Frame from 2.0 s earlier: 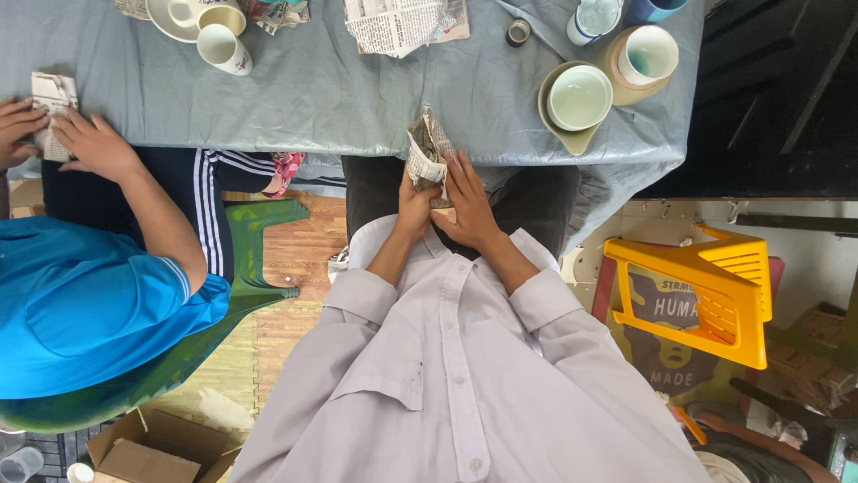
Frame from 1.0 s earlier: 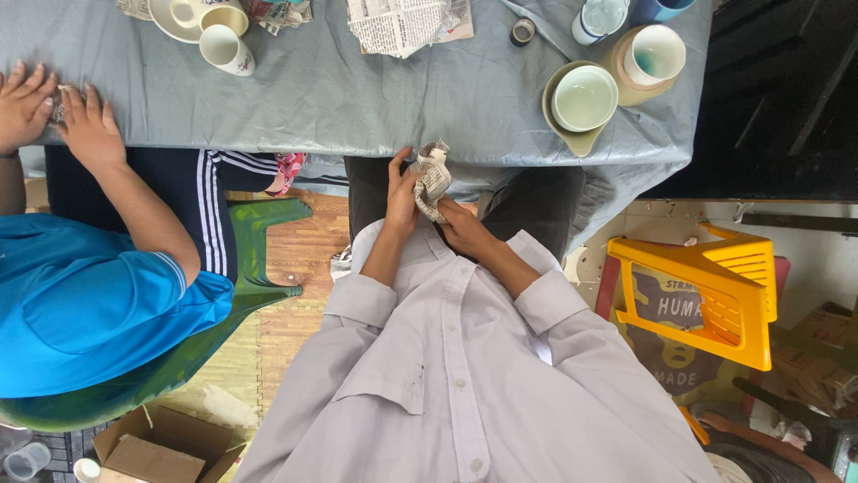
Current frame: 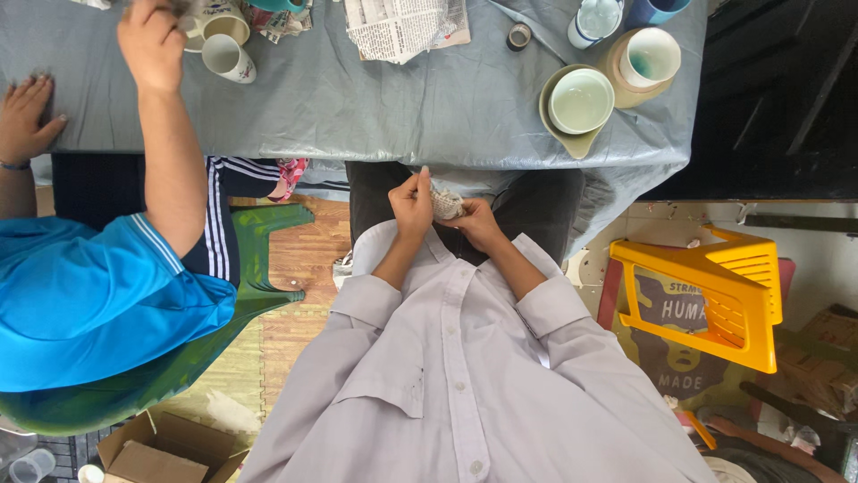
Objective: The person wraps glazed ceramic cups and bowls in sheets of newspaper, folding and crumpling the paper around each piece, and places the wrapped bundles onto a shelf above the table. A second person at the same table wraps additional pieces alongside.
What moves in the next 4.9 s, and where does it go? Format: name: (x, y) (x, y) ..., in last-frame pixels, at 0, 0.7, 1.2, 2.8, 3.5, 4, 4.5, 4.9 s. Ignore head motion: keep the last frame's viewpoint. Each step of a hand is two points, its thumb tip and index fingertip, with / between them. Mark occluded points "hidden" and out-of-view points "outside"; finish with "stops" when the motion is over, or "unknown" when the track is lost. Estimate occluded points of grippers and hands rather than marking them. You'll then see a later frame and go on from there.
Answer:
small newspaper-wrapped ceramic piece: (445, 204) (463, 188) (456, 180) hidden hidden hidden hidden hidden
left hand: (425, 166)/(426, 189) (443, 164)/(447, 170) (435, 164)/(450, 175) (460, 99)/(446, 98) (451, 102)/(446, 102) (396, 86)/(385, 74) (341, 81)/(325, 71) (359, 63)/(352, 50)
right hand: (437, 218)/(433, 200) (476, 166)/(471, 189) (479, 157)/(472, 179) outside (552, 138)/(537, 136) (520, 126)/(514, 122) (461, 134)/(465, 123) (458, 138)/(463, 124)

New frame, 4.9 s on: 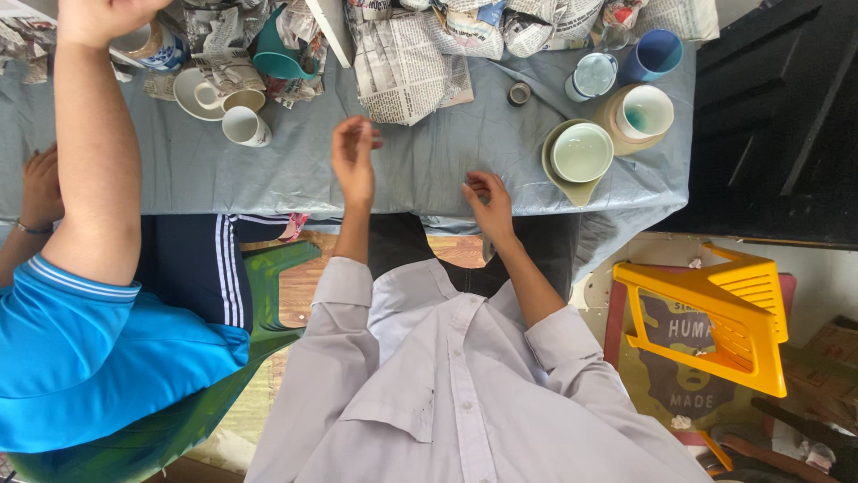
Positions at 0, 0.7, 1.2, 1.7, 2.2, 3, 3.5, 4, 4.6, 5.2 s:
newspaper sheet with photo and headline: (232, 74) (232, 74) (232, 74) (232, 74) (275, 73) (437, 217) (458, 209) (451, 201) (445, 203) (461, 185)
left hand: (366, 123)/(360, 111) (406, 144)/(402, 138) (405, 145)/(402, 139) (396, 143)/(387, 132) (312, 83)/(260, 65) (416, 222)/(413, 211) (458, 224)/(440, 207) (372, 202)/(378, 200) (358, 209)/(378, 195) (395, 210)/(382, 195)
right hand: (462, 184)/(466, 170) (462, 187)/(466, 172) (461, 188)/(465, 172) (413, 179)/(419, 163) (396, 189)/(403, 162) (473, 204)/(464, 200) (467, 218)/(464, 212) (518, 194)/(516, 191) (487, 217)/(484, 207) (590, 121)/(608, 99)

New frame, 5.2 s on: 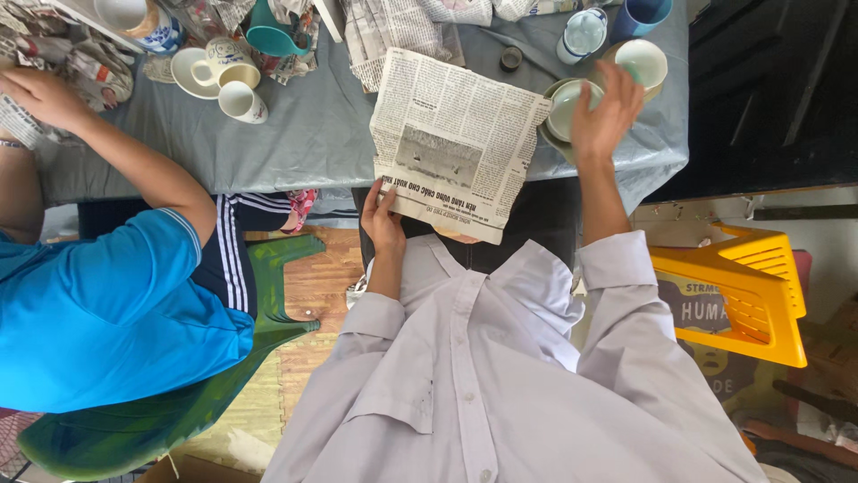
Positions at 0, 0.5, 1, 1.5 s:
white cup with turquoise-glazed bottom: (639, 66) (638, 68) (642, 45) (451, 152)
left hand: (392, 187)/(379, 173) (398, 189)/(358, 178) (397, 185)/(395, 175) (408, 189)/(411, 181)
right hand: (584, 83)/(600, 57) (617, 82)/(626, 72) (636, 63)/(643, 61) (458, 181)/(459, 168)

